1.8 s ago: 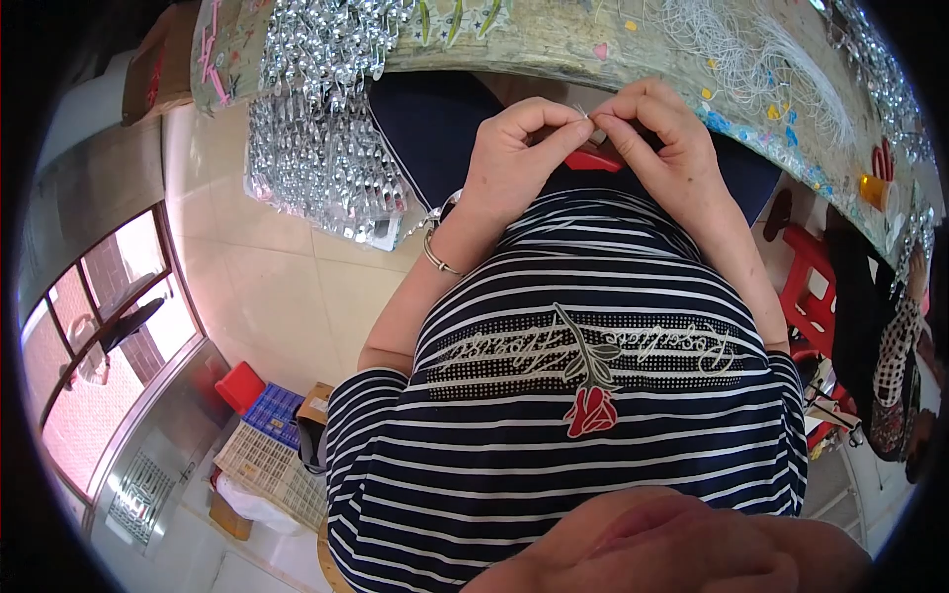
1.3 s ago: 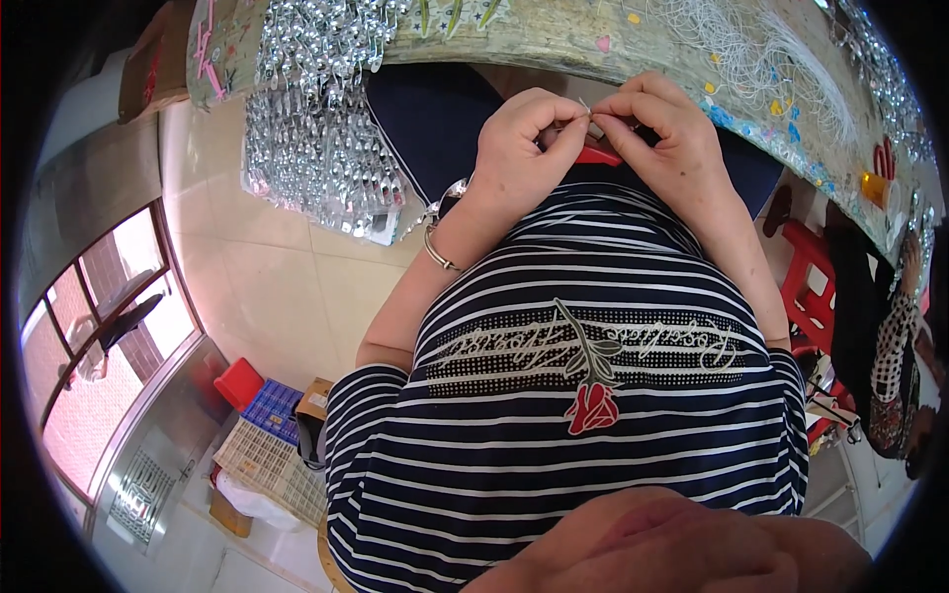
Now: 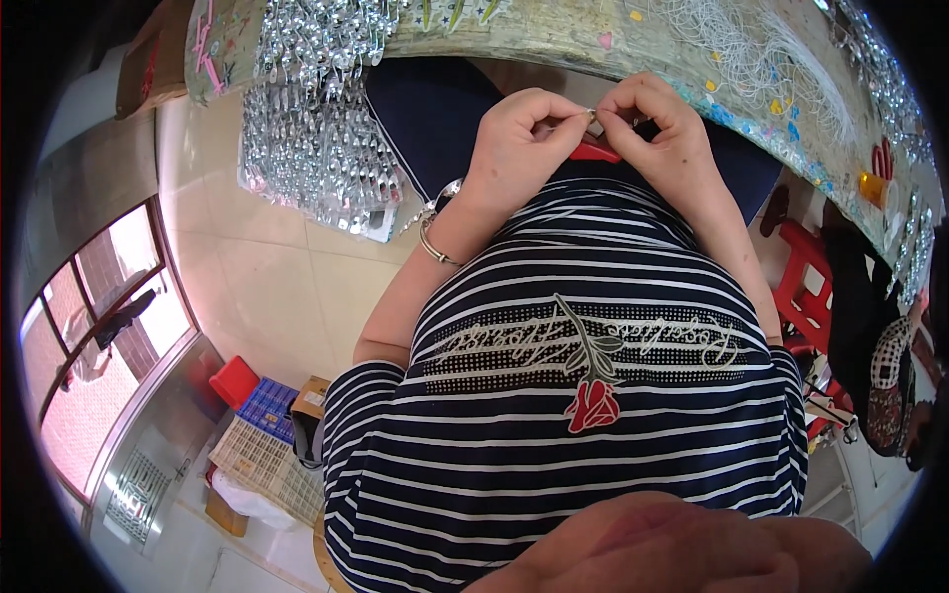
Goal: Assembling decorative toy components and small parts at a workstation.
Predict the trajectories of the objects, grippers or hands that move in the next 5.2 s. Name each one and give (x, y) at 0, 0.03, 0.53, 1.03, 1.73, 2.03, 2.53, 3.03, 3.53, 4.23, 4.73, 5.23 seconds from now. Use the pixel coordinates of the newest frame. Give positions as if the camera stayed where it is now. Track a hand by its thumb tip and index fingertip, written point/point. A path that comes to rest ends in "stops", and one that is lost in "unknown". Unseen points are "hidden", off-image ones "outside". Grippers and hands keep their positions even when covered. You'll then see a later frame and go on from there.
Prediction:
silver twisted spiral ornament: (442, 196) (442, 196) (437, 206) (440, 202) (439, 204) (428, 214) (437, 202) (434, 204) (440, 201) (399, 244) (499, 145) outside
thin white string: (593, 113) (593, 112) (592, 109) (592, 116) (602, 114) (602, 118) (603, 113) (593, 133) (621, 131) (614, 117) (604, 75) hidden
left hand: (582, 124)/(582, 120) (584, 123)/(584, 120) (583, 119)/(586, 116) (583, 128)/(584, 123) (592, 125)/(595, 115) (593, 130)/(595, 120) (588, 128)/(590, 119) (580, 135)/(586, 133) (585, 141)/(589, 140) (571, 163)/(578, 141) (470, 191)/(470, 164) (311, 33)/(297, 17)
right hand: (608, 120)/(608, 114) (608, 118)/(607, 114) (606, 114)/(601, 108) (600, 115)/(598, 110) (619, 102)/(606, 100) (616, 102)/(604, 105) (619, 96)/(606, 105) (614, 137)/(614, 148) (644, 110)/(639, 116) (674, 78)/(669, 83) (706, 23)/(698, 30) (740, 33)/(727, 30)

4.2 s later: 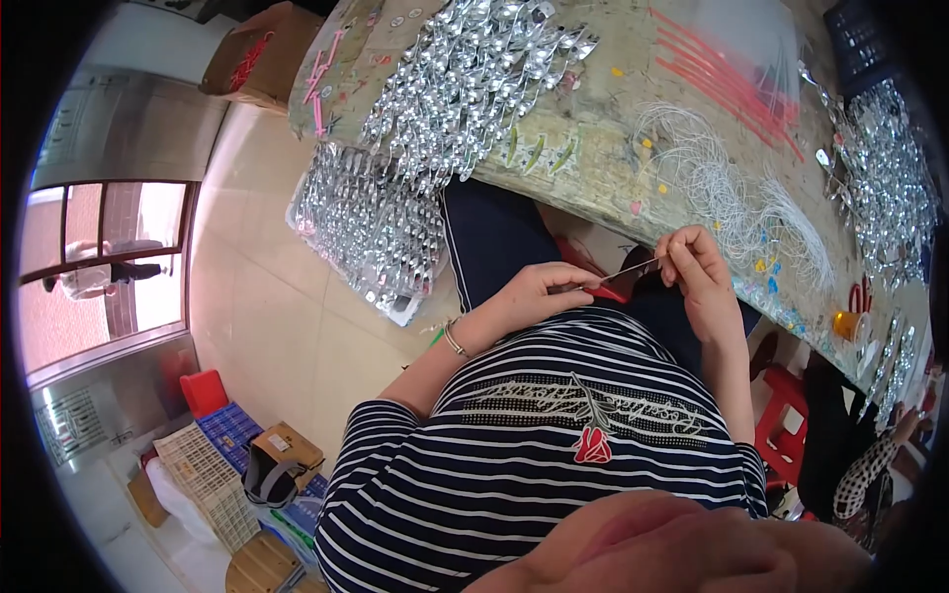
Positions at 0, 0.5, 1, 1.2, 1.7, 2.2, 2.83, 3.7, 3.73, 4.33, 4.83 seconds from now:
silver twisted spiral ornament: (442, 328) (540, 273) (445, 86) hidden hidden hidden hidden hidden hidden hidden hidden
silver twisted spiral ornament: hidden hidden hidden (841, 114) (836, 103) (838, 117) (686, 252) (584, 271) (584, 270) (582, 269) (576, 263)
thin white string: (629, 268) (629, 236) hidden hidden hidden hidden hidden hidden hidden hidden hidden
left hand: (588, 298)/(598, 282) (503, 302)/(508, 281) (426, 130)/(418, 110) (429, 96)/(437, 69) (450, 115)/(447, 87) (494, 179)/(502, 166) (558, 201)/(556, 156) (572, 282)/(580, 265) (572, 283)/(581, 267) (570, 283)/(578, 272) (563, 279)/(570, 267)
right hand: (678, 244)/(674, 247) (712, 201)/(705, 205) (739, 203)/(731, 201) (795, 205)/(790, 197) (813, 95)/(824, 87) (799, 94)/(805, 87) (740, 177)/(717, 185) (706, 122)/(707, 114) (706, 119)/(706, 110) (700, 107)/(704, 104) (724, 99)/(724, 100)

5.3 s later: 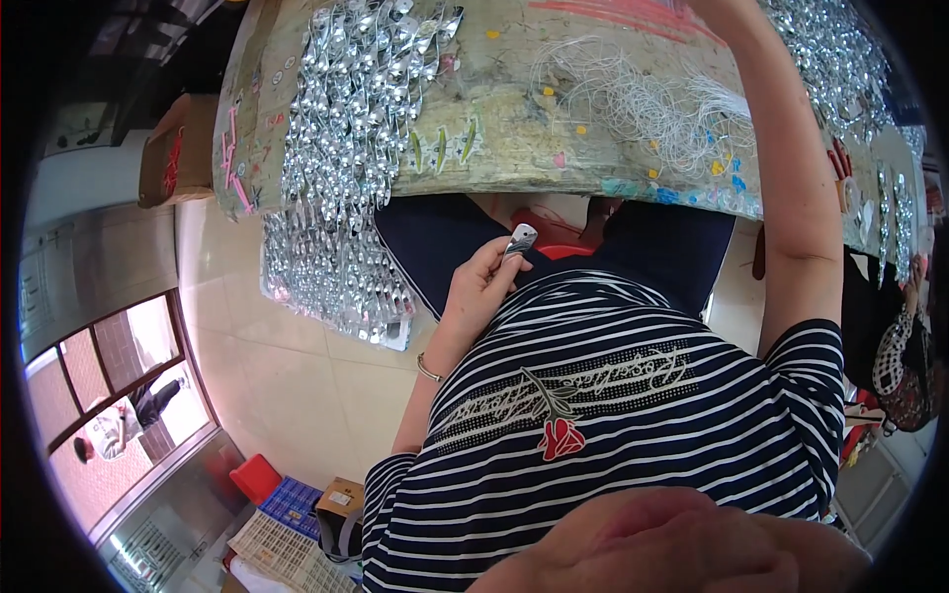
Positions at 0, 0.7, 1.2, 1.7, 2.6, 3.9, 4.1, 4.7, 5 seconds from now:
silver twisted spiral ornament: (519, 243) (522, 245) (524, 246) (521, 246) (519, 245) (502, 198) stops
left hand: (518, 260)/(521, 243) (521, 261)/(522, 246) (523, 262)/(525, 246) (519, 263)/(521, 248) (516, 261)/(522, 249) (506, 219)/(504, 189) unknown
right hand: outside (651, 45)/(652, 40) (586, 50)/(588, 43) (592, 32)/(596, 32) (600, 13)/(600, 8) (556, 189)/(547, 171) (556, 188)/(547, 170) (548, 208)/(538, 191) (551, 198)/(545, 188)

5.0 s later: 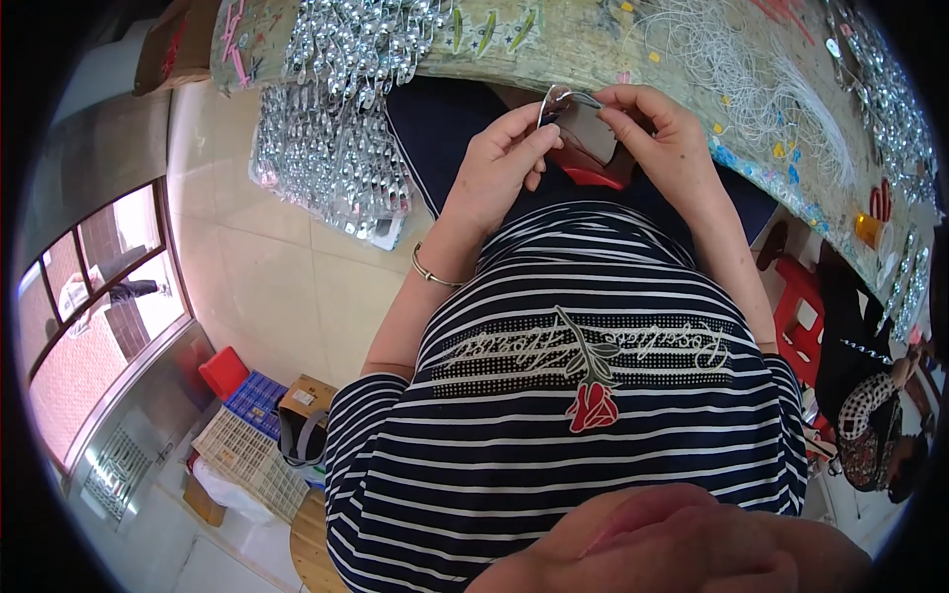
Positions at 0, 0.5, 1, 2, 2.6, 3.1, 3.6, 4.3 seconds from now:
silver twisted spiral ornament: (552, 108) (555, 113) (553, 111) (563, 115) (575, 147) (503, 185) (428, 231) (494, 181)
thin white string: (583, 96) (580, 98) (579, 113) (582, 108) (577, 134) hidden hidden (573, 160)
left hand: (553, 132)/(559, 110) (556, 136)/(562, 118) (554, 137)/(559, 116) (566, 143)/(566, 121) (571, 166)/(577, 126) (554, 166)/(564, 146) (571, 170)/(577, 159) (499, 168)/(504, 162)
right hand: (608, 116)/(602, 103) (609, 117)/(611, 110) (610, 124)/(611, 117) (603, 125)/(602, 117) (590, 128)/(592, 116) (573, 143)/(563, 143) (570, 150)/(563, 154) (652, 159)/(648, 154)

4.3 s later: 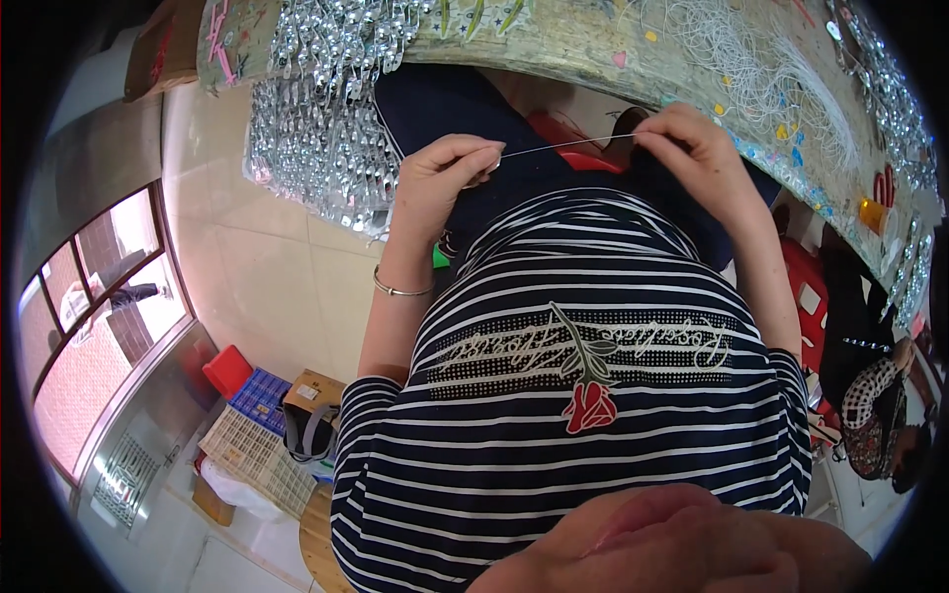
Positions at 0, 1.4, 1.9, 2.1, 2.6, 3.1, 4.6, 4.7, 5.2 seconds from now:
silver twisted spiral ornament: (486, 169) (428, 190) stops
thin white string: (568, 144) (603, 114) (583, 133) (578, 134) (587, 112) (590, 114) (591, 119) (590, 122) (611, 124)
left hand: (491, 155)/(496, 149) (579, 145)/(588, 138) (580, 150)/(583, 151) (580, 152)/(580, 153) (577, 132)/(583, 117) (581, 127)/(584, 123) (582, 131)/(585, 126) (585, 133)/(588, 127) (575, 141)/(577, 130)
right hand: (650, 142)/(646, 136) (629, 87)/(615, 84) (588, 127)/(584, 122) (586, 131)/(582, 126) (601, 109)/(593, 110) (607, 108)/(593, 108) (612, 113)/(590, 111) (608, 116)/(589, 113) (640, 113)/(638, 116)

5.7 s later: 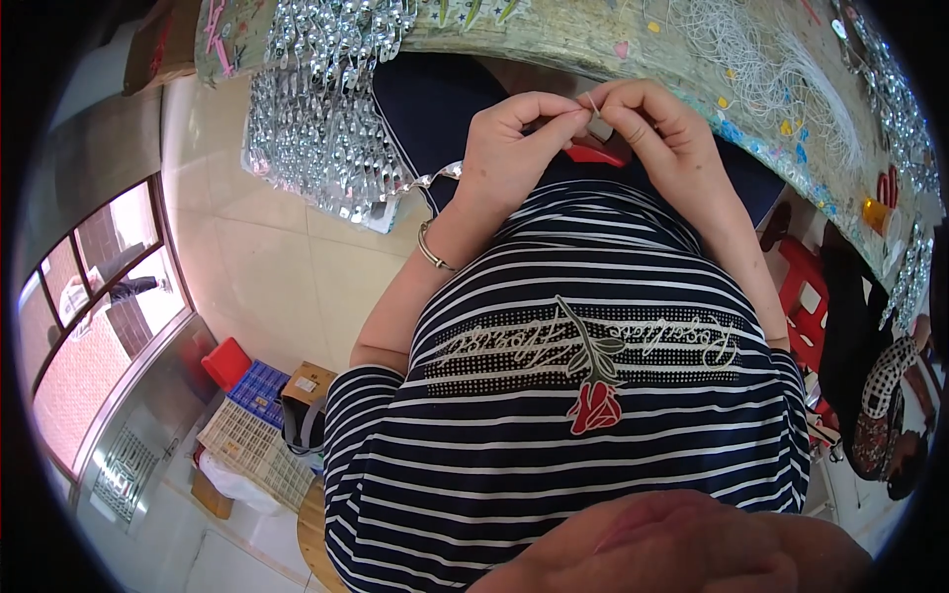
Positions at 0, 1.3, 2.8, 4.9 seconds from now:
silver twisted spiral ornament: (429, 179) (430, 192) (434, 197) (433, 203)
thin white string: (593, 105) (577, 113) (569, 108) (594, 116)
left hand: (581, 120)/(583, 111) (574, 126)/(575, 127) (562, 124)/(563, 115) (578, 131)/(580, 124)
right hand: (616, 113)/(606, 114) (585, 114)/(584, 116) (585, 117)/(586, 108) (615, 100)/(599, 105)

